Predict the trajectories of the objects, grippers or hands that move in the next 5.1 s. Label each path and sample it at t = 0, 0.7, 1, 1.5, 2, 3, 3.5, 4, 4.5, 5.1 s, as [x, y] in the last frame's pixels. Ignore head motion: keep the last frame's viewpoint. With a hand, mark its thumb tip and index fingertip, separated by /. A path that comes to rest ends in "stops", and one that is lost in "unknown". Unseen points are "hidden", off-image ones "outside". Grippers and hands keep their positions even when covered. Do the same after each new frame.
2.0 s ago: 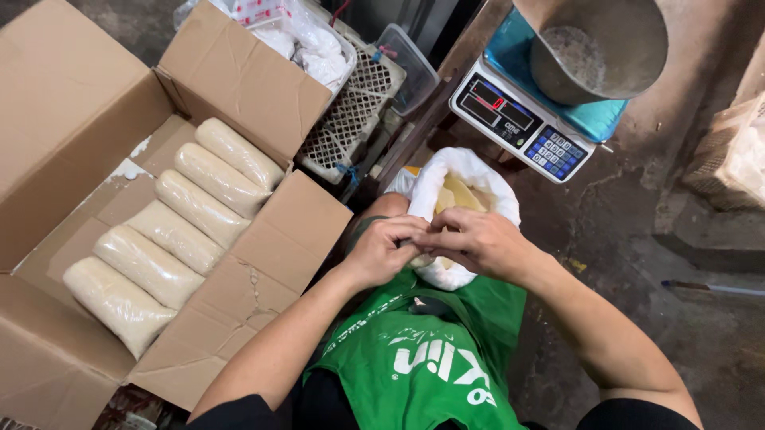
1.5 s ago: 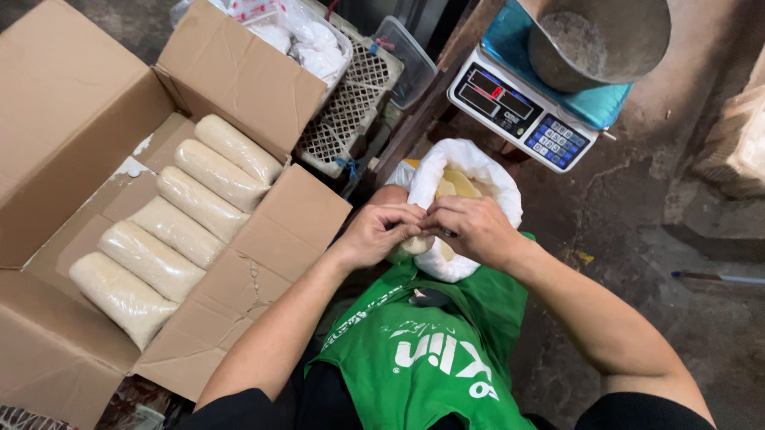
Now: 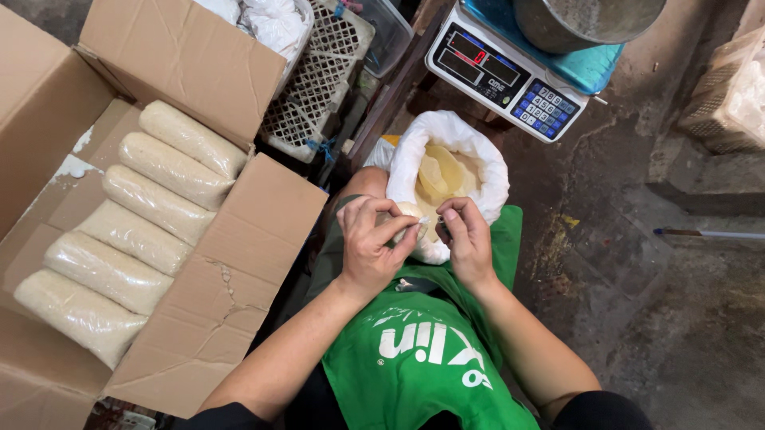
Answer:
filled plastic bag of sugar: [406, 220] [408, 221] [407, 221] [406, 222] [404, 224] [349, 223] [111, 304] [18, 364] outside [123, 367]
teal lighter: [443, 232] [440, 231] [439, 227] [446, 232] [452, 207] [430, 194] [304, 233] [140, 283] [138, 278] [169, 341]
left hand: [417, 230]/[413, 220] [418, 231]/[414, 222] [419, 230]/[413, 223] [418, 230]/[414, 222] [416, 232]/[412, 222] [382, 233]/[340, 192] [45, 277]/[34, 275] outside outside [91, 321]/[46, 300]
right hand: [451, 212]/[443, 213] [450, 212]/[445, 216] [449, 210]/[444, 214] [459, 215]/[449, 216] [463, 202]/[465, 195] [438, 190]/[430, 182] [191, 331]/[160, 271] [111, 361]/[60, 311] [111, 342]/[50, 295] [164, 371]/[111, 349]

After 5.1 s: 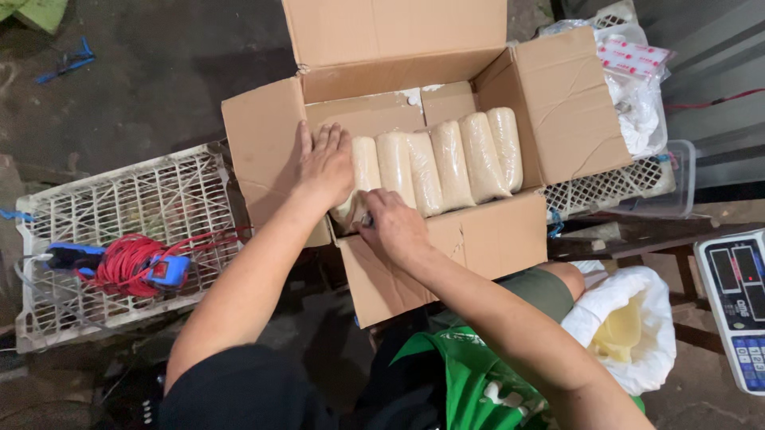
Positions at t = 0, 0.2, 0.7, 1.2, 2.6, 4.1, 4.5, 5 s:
filled plastic bag of sugar: [342, 205] [343, 219] [341, 206] [330, 207] [360, 156] stops
teal lighter: [367, 220] [377, 221] [390, 230] [407, 242] [571, 192] stops
clear plastic bag: hidden hidden hidden hidden hidden [509, 370] [510, 361] [556, 413]
left hand: [346, 165]/[343, 131] [354, 177]/[346, 140] [365, 149]/[344, 126] [358, 142]/[334, 137] [570, 251]/[606, 283] [509, 358]/[526, 354] [504, 356]/[520, 353] [494, 379]/[495, 377]
right hand: [359, 233]/[359, 191] [369, 229]/[366, 200] [373, 248]/[379, 205] [394, 252]/[408, 215] [560, 250]/[601, 260] [516, 382]/[531, 375] [511, 378]/[526, 369] [630, 425]/outside

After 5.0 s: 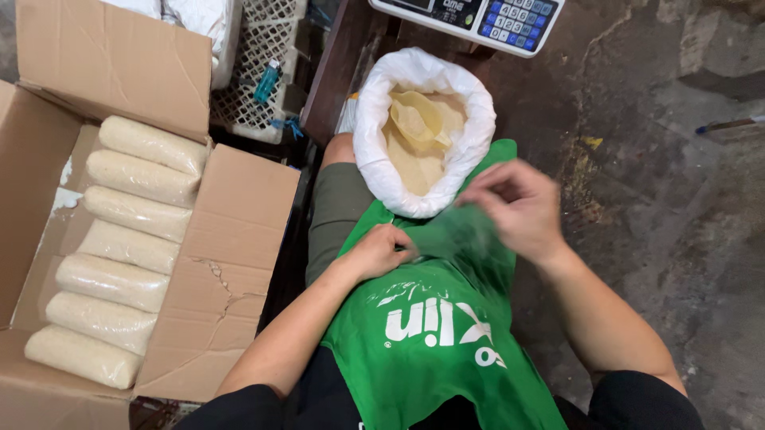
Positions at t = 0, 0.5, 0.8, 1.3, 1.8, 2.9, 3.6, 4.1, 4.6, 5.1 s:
clear plastic bag: [452, 233] [471, 193] [470, 188] [436, 192] [422, 209] [452, 191] [426, 122] [369, 78] [387, 85] [394, 83]
yellow plastic scoop: [416, 119] [416, 119] [416, 119] [416, 119] [416, 119] [416, 119] [416, 119] [420, 130] [422, 141] [462, 122]
white sack of sugar: [423, 131] [423, 131] [423, 131] [423, 131] [423, 131] [423, 131] [423, 131] [421, 129] [426, 131] [441, 127]
left hand: [415, 256]/[417, 251] [380, 171]/[399, 158] [381, 177]/[393, 163] [378, 183]/[374, 191] [418, 200]/[415, 215] [424, 211]/[444, 183] [392, 153]/[401, 118] [394, 129]/[358, 84] [366, 125]/[357, 79] [379, 125]/[367, 79]
right hand: [472, 194]/[479, 191] [518, 160]/[529, 160] [535, 151]/[543, 153] [497, 154]/[522, 142] [434, 205]/[425, 198] [474, 210]/[479, 198] [465, 150]/[472, 140] [435, 137]/[444, 145] [430, 153]/[447, 156] [444, 145]/[456, 137]

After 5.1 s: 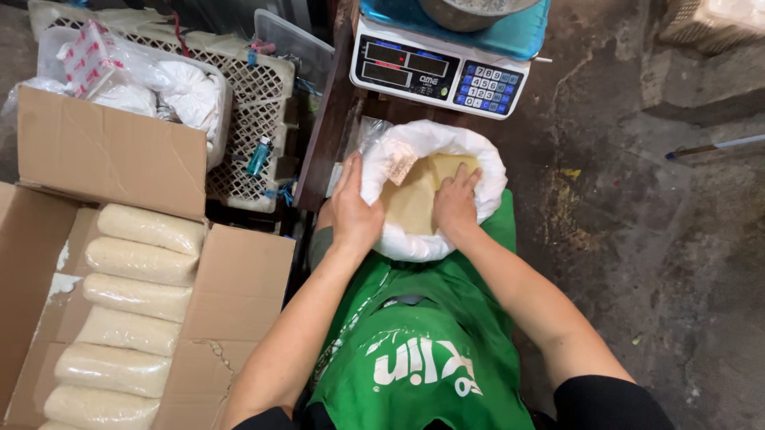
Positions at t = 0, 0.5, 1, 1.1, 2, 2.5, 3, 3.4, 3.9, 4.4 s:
clear plastic bag: [382, 153] [390, 151] [387, 150] [389, 150] [382, 146] [375, 137] [379, 145] [381, 149] [383, 151] [352, 142]
yellow plastic scoop: [452, 171] [428, 187] [422, 187] [420, 187] [408, 187] [418, 202] [404, 221] [401, 212] [388, 198] [388, 190]
white sack of sugar: [430, 190] [429, 192] [424, 192] [424, 192] [424, 192] [423, 204] [421, 215] [418, 214] [413, 215] [404, 207]
left hand: [372, 192]/[357, 152] [381, 196]/[370, 153] [382, 196]/[375, 155] [383, 197]/[374, 155] [377, 190]/[365, 153] [375, 177]/[364, 143] [377, 189]/[370, 154] [384, 193]/[382, 159] [379, 186]/[372, 153] [343, 187]/[341, 148]
right hand: [437, 193]/[447, 185] [405, 214]/[413, 207] [383, 194]/[380, 175] [387, 189]/[381, 179] [427, 182]/[427, 182] [436, 224]/[440, 215] [409, 222]/[421, 230] [400, 200]/[410, 208] [398, 196]/[394, 205] [408, 203]/[411, 213]

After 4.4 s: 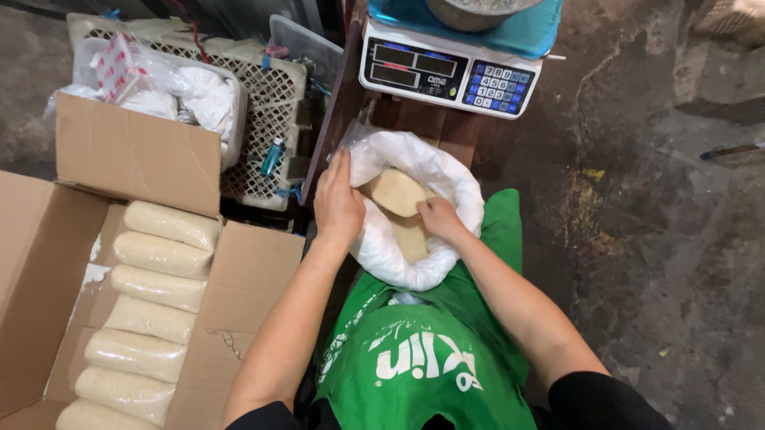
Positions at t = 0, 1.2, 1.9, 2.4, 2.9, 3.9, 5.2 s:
clear plastic bag: [356, 146] [362, 167] [374, 190] [427, 234] [418, 239] [439, 258] [419, 211]
yellow plastic scoop: [398, 192] [415, 206] [410, 180] [412, 182] [412, 182] [412, 182] [466, 178]
left hand: [348, 189]/[346, 151] [375, 186]/[367, 161] [392, 234]/[396, 220] [406, 235]/[411, 223] [405, 243]/[407, 218] [413, 275]/[431, 236] [383, 228]/[401, 203]
right hand: [418, 205]/[422, 215] [433, 226]/[427, 238] [429, 197]/[433, 200] [455, 240]/[445, 228] [435, 263]/[422, 253] [465, 287]/[446, 277] [506, 193]/[500, 199]

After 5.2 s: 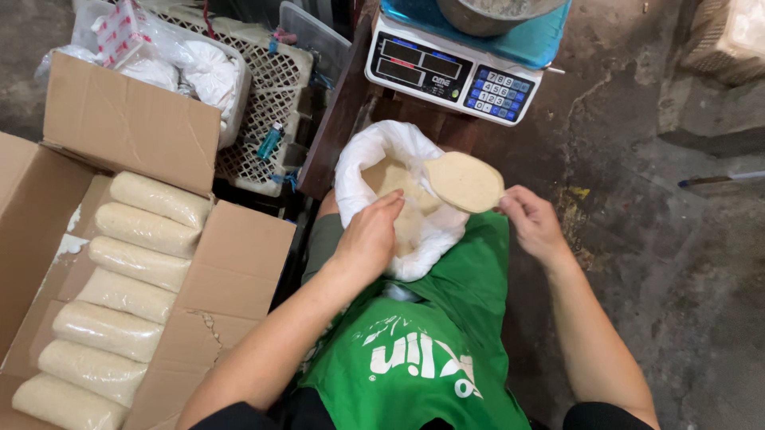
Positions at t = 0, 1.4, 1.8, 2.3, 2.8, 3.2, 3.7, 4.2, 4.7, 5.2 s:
clear plastic bag: [418, 209] [423, 228] stops
yellow plastic scoop: [464, 183] [469, 214] [466, 213] [466, 210] [462, 210] [460, 207] [457, 205] [454, 204] [448, 202] [442, 200]
left hand: [382, 222]/[402, 199] [406, 207]/[420, 186] [407, 207]/[422, 186] [409, 208]/[424, 195] [410, 206]/[424, 187] [409, 206]/[426, 185] [413, 206]/[428, 191] stops
right hand: [502, 200]/[496, 205] [513, 215]/[517, 225] [503, 212]/[510, 221] [497, 207]/[512, 217] [487, 208]/[506, 214] [480, 203]/[503, 207] [469, 202]/[496, 202] [458, 202]/[491, 201] [447, 198]/[482, 197] [436, 195]/[471, 191]

